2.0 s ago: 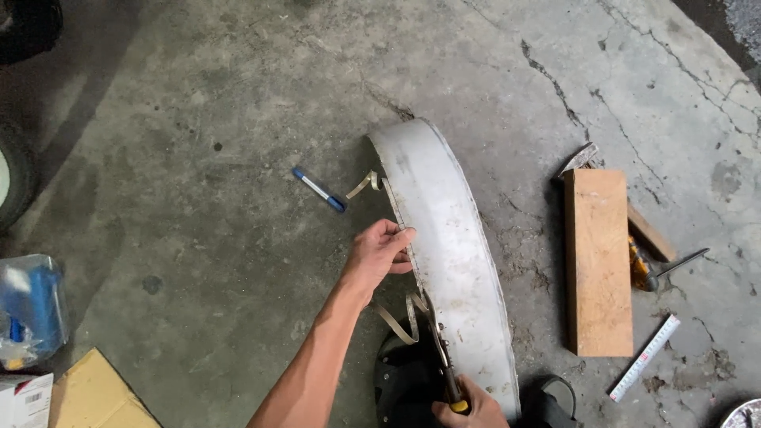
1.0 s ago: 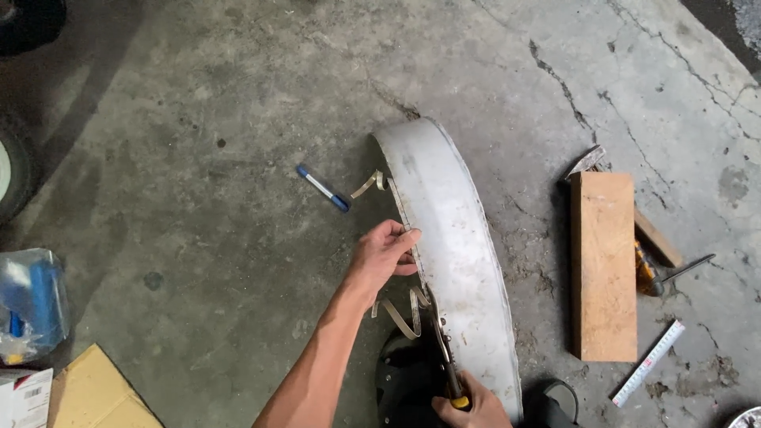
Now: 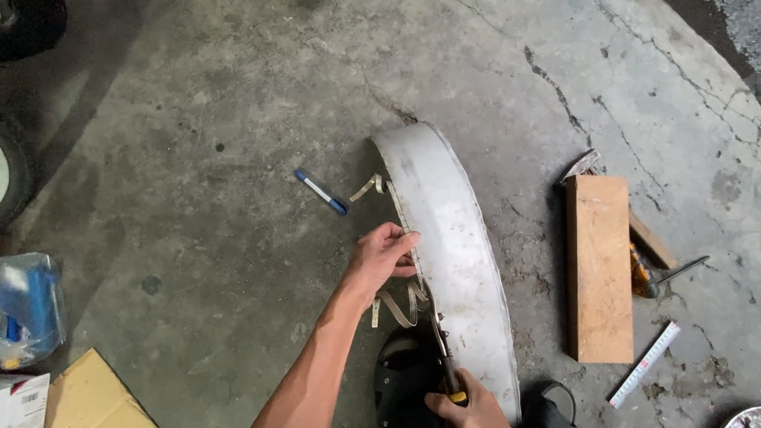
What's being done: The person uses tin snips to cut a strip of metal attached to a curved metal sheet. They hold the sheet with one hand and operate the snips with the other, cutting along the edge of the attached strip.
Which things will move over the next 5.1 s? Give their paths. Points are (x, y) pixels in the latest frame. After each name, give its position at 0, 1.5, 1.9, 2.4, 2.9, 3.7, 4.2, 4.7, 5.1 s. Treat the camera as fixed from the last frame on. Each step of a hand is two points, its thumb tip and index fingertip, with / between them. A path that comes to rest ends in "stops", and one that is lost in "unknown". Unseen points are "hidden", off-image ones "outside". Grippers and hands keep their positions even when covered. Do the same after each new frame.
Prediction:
tin snips with black and yellow handles: (451, 371) (442, 364) (442, 363) (441, 351) (436, 354) (450, 399) outside (466, 421) (466, 417)
curved metal sheet: (459, 264) (457, 264) (456, 264) (456, 263) (452, 262) (467, 283) (474, 302) (465, 289) (465, 289)
left hand: (418, 234)/(408, 246) (416, 238)/(408, 245) (418, 237)/(409, 246) (420, 236)/(409, 245) (415, 237)/(404, 247) (432, 267)/(421, 282) (450, 317)/(441, 325) (449, 405)/(446, 397) (485, 417)/(472, 397)
right hand: (427, 391)/(443, 394) (426, 384)/(430, 377) (426, 383)/(437, 384) (420, 375)/(435, 378) (421, 373)/(425, 364) outside outside outside outside/(452, 425)

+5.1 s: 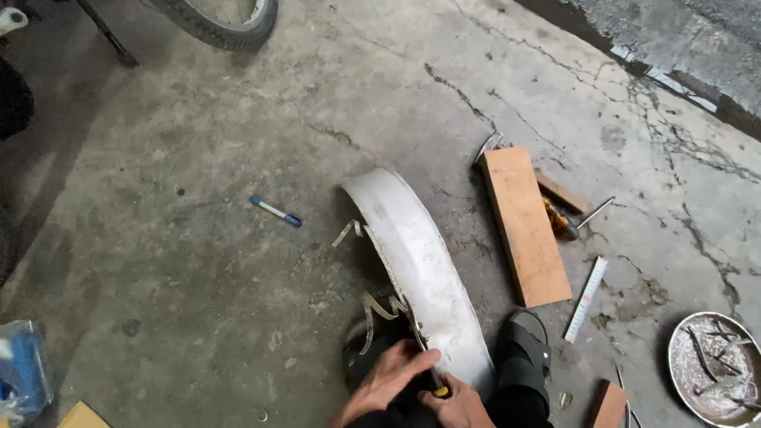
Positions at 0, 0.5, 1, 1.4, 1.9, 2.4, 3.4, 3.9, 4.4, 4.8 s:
tin snips with black and yellow handles: (432, 372) (435, 377) (432, 372) (429, 365) (429, 369) (430, 362) (427, 353) stops
curved metal sheet: (422, 271) (422, 271) (422, 271) (422, 271) (418, 267) (418, 264) (417, 259) stops
left hand: (437, 357)/(431, 351) (447, 363)/(442, 346) (375, 351)/(368, 352) (398, 321)/(374, 283) (394, 312)/(360, 287) (390, 307)/(361, 293) (386, 297)/(362, 295) (381, 290)/(365, 293) (384, 337)/(347, 303) (392, 314)/(343, 276)
right hand: (420, 394)/(428, 390) (428, 412)/(446, 393) (419, 393)/(433, 391) (416, 388)/(427, 393) (419, 390)/(427, 385) (417, 388)/(420, 390) (408, 372)/(416, 380) (416, 379)/(421, 383) (414, 384)/(414, 385) (413, 376)/(424, 385)

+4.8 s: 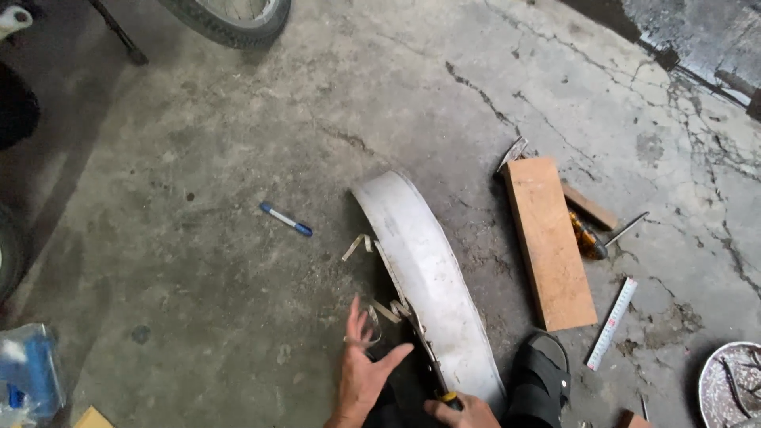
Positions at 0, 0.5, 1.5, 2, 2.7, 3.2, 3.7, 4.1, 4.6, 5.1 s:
tin snips with black and yellow handles: (440, 378) (433, 377) (437, 377) (440, 379) (433, 370) (434, 371) (430, 362) (430, 365) (428, 355) (428, 349)
left hand: (406, 344)/(355, 298) (400, 324)/(374, 301) (398, 328)/(374, 307) (393, 320)/(377, 312) (390, 315)/(375, 313) (382, 310)/(376, 314) (381, 309)/(379, 316) (374, 301)/(383, 317) (374, 293)/(385, 316) (373, 292)/(384, 308)
right hand: (425, 403)/(437, 413) (414, 398)/(421, 402) (413, 394)/(440, 398) (420, 395)/(441, 402) (417, 392)/(428, 395) (421, 394)/(436, 406) (409, 377)/(410, 377) (417, 388)/(431, 398) (411, 376)/(417, 384) (409, 370)/(424, 369)

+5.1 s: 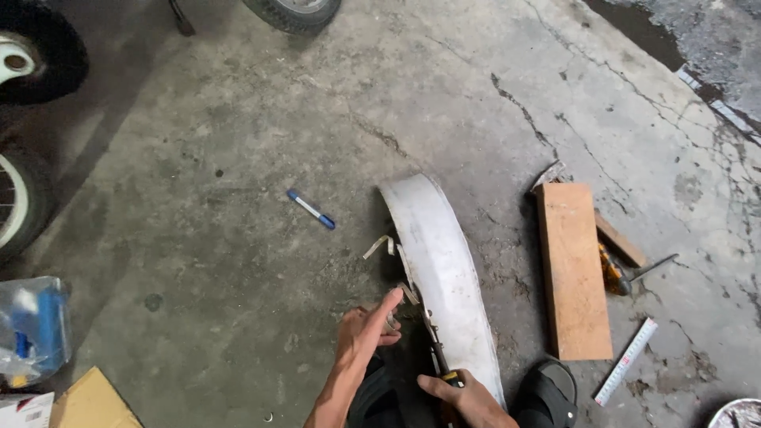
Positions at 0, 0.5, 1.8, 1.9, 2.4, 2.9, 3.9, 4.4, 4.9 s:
tin snips with black and yellow handles: (440, 357) (440, 362) (437, 348) (436, 349) (439, 348) (438, 352) (437, 348) (433, 350) (434, 341)
left hand: (397, 292)/(403, 309) (397, 290)/(397, 313) (439, 360)/(452, 351) (445, 352)/(447, 355) (453, 405)/(449, 361) (391, 314)/(359, 310) (396, 289)/(390, 284) (391, 277)/(394, 288) (393, 278)/(392, 282)
right hand: (420, 375)/(432, 376) (426, 386)/(431, 386) (424, 376)/(439, 366) (426, 376)/(442, 365) (425, 382)/(444, 390) (425, 388)/(440, 397) (422, 375)/(436, 388) (420, 375)/(438, 391) (421, 367)/(428, 376)

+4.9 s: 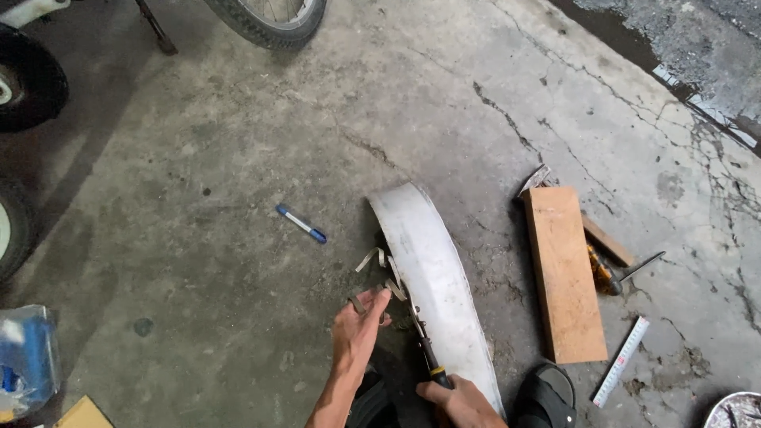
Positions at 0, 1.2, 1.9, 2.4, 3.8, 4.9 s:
tin snips with black and yellow handles: (429, 354) (425, 354) (424, 342) (424, 345) (425, 331) (422, 338)
left hand: (385, 294)/(384, 297) (375, 279)/(383, 295) (396, 287)/(380, 277) (389, 280)/(376, 272) (436, 377)/(440, 339) (434, 355)/(449, 364)
right hand: (417, 382)/(425, 390) (414, 380)/(427, 395) (409, 367)/(417, 363) (412, 371)/(424, 385) (411, 361)/(431, 360) (417, 380)/(427, 383)

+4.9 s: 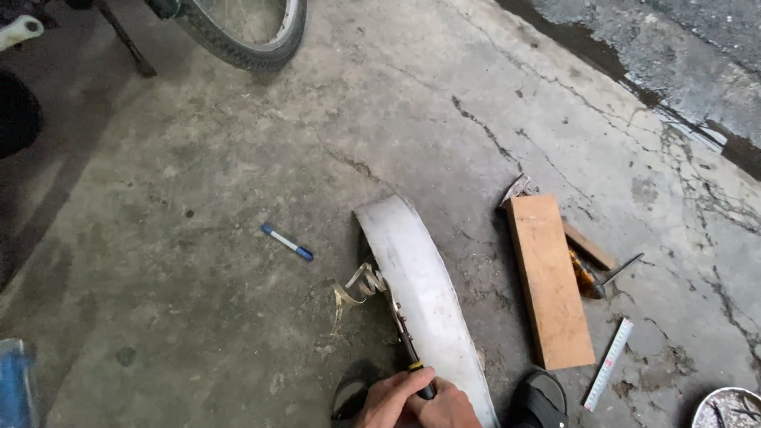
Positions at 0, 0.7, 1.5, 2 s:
left hand: (421, 368)/(438, 376) outside/(422, 353) (405, 335)/(419, 378) (360, 283)/(354, 286)
right hand: (408, 394)/(418, 395) (402, 383)/(421, 408) (405, 387)/(418, 392) (396, 379)/(419, 385)

